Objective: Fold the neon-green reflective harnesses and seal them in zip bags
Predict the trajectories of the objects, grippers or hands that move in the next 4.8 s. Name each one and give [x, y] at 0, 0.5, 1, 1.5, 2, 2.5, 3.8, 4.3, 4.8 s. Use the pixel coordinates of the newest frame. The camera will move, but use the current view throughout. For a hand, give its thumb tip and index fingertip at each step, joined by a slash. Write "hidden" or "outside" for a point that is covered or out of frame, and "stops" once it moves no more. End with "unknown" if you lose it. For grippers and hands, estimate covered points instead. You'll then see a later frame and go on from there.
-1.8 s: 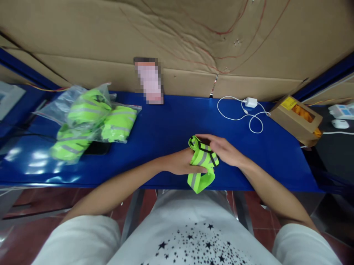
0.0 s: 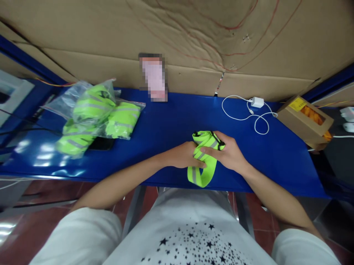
neon-green reflective harness: [205, 155] [211, 141] [213, 133] [212, 138] [214, 135] [214, 137] [219, 133] stops
left hand: [206, 167]/[204, 161] [208, 162]/[212, 150] [209, 145]/[204, 127] [214, 149]/[212, 123] [199, 136]/[208, 120] [202, 142]/[206, 123] [206, 144]/[211, 123] [202, 141]/[210, 124] [203, 137]/[207, 129]
right hand: [200, 149]/[204, 140] [210, 142]/[213, 128] [222, 122]/[213, 124] [212, 131]/[208, 128] [218, 129]/[214, 124] [222, 126]/[211, 125] [225, 122]/[213, 120] [221, 125]/[210, 123] [219, 124]/[211, 124]

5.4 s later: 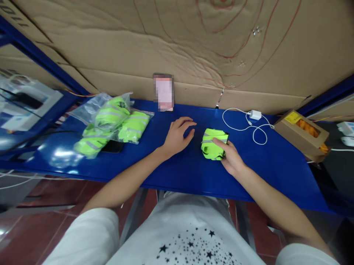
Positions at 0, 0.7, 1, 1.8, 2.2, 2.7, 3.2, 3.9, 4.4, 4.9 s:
neon-green reflective harness: [214, 144] [212, 145] [211, 146] [217, 142] [221, 139] [218, 140] [210, 147] [208, 155] [204, 150] [201, 153]
clear zip bag: [87, 110] [99, 99] [111, 104] [153, 121] [174, 141] [180, 146] [179, 148] [181, 147] [172, 150] [175, 150]
left hand: [193, 129]/[196, 125] [107, 85]/[99, 87] unknown
right hand: [213, 139]/[212, 136] [210, 142]/[210, 137] [209, 142]/[209, 138] [215, 137]/[214, 134] [219, 134]/[218, 130] [217, 138]/[217, 130] [212, 155]/[203, 143] [208, 156]/[199, 147] [208, 156]/[199, 144] [206, 159]/[196, 149]

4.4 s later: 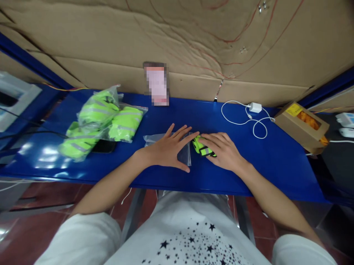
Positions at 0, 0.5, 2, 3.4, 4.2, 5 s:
neon-green reflective harness: [204, 146] [200, 150] [199, 152] [197, 153] [192, 153] [169, 148]
clear zip bag: [169, 149] [173, 148] [173, 149] [173, 148] [172, 146] [177, 151]
left hand: [190, 172]/[199, 133] [196, 169]/[202, 129] [199, 164]/[206, 133] [195, 167]/[203, 133] [196, 166]/[203, 129] [212, 177]/[214, 127]
right hand: [207, 153]/[198, 141] [205, 156]/[195, 146] [201, 157]/[193, 145] [197, 163]/[194, 143] [199, 159]/[192, 146] [196, 163]/[190, 154]

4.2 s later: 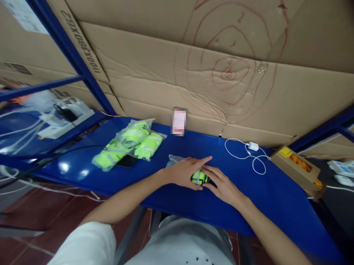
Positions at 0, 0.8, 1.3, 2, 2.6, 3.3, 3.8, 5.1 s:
neon-green reflective harness: [200, 177] [185, 168] [188, 187] [188, 190] [190, 190] [189, 193] [190, 191] [193, 189]
clear zip bag: [184, 169] [190, 172] [192, 185] [191, 189] [194, 189] [193, 191] [193, 189] [195, 187]
left hand: [202, 191]/[211, 157] [217, 198]/[220, 156] [203, 180]/[206, 157] [207, 168]/[202, 177] [204, 167]/[204, 171] [205, 169]/[204, 172] [204, 167]/[203, 170] [202, 163]/[203, 167]
right hand: [206, 184]/[201, 171] [204, 185]/[199, 177] [211, 171]/[203, 164] [207, 169]/[205, 172] [205, 172]/[205, 172] [205, 172]/[206, 175] stops

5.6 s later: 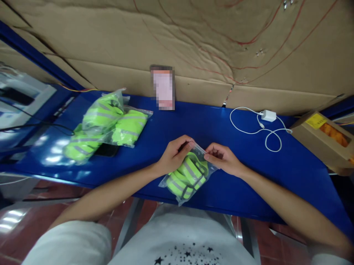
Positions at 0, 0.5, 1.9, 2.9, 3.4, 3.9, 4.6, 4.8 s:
neon-green reflective harness: [187, 176] [187, 172] [189, 152] [228, 123] [228, 122] [229, 123] [230, 123] [237, 124]
clear zip bag: [189, 173] [188, 169] [190, 150] [230, 121] [230, 120] [231, 121] [232, 121] [238, 123]
bulging bagged green harness: [103, 113] [103, 113] [122, 123] [199, 101] [190, 104] stops
flat bagged green harness: [130, 127] [130, 127] [141, 134] [210, 120] [206, 122] [206, 122] [206, 122] hidden
bagged green harness: [83, 144] [83, 144] [83, 144] [83, 144] [83, 144] [72, 146] [157, 137] [194, 111]
bagged green harness: hidden hidden [94, 110] [94, 110] [97, 108] [104, 106] [210, 97] [252, 91]
left hand: [194, 144]/[196, 148] [191, 139]/[192, 143] [141, 134]/[119, 111] [213, 117]/[201, 96] [126, 102]/[97, 80] [115, 118]/[93, 108] [193, 120]/[184, 95] [242, 103]/[235, 82]
right hand: [204, 157]/[207, 158] [205, 153]/[210, 154] [207, 152]/[205, 140] [236, 126]/[250, 114] [233, 129]/[248, 116] [231, 130]/[240, 119] [234, 134]/[242, 121] [228, 141]/[240, 124]

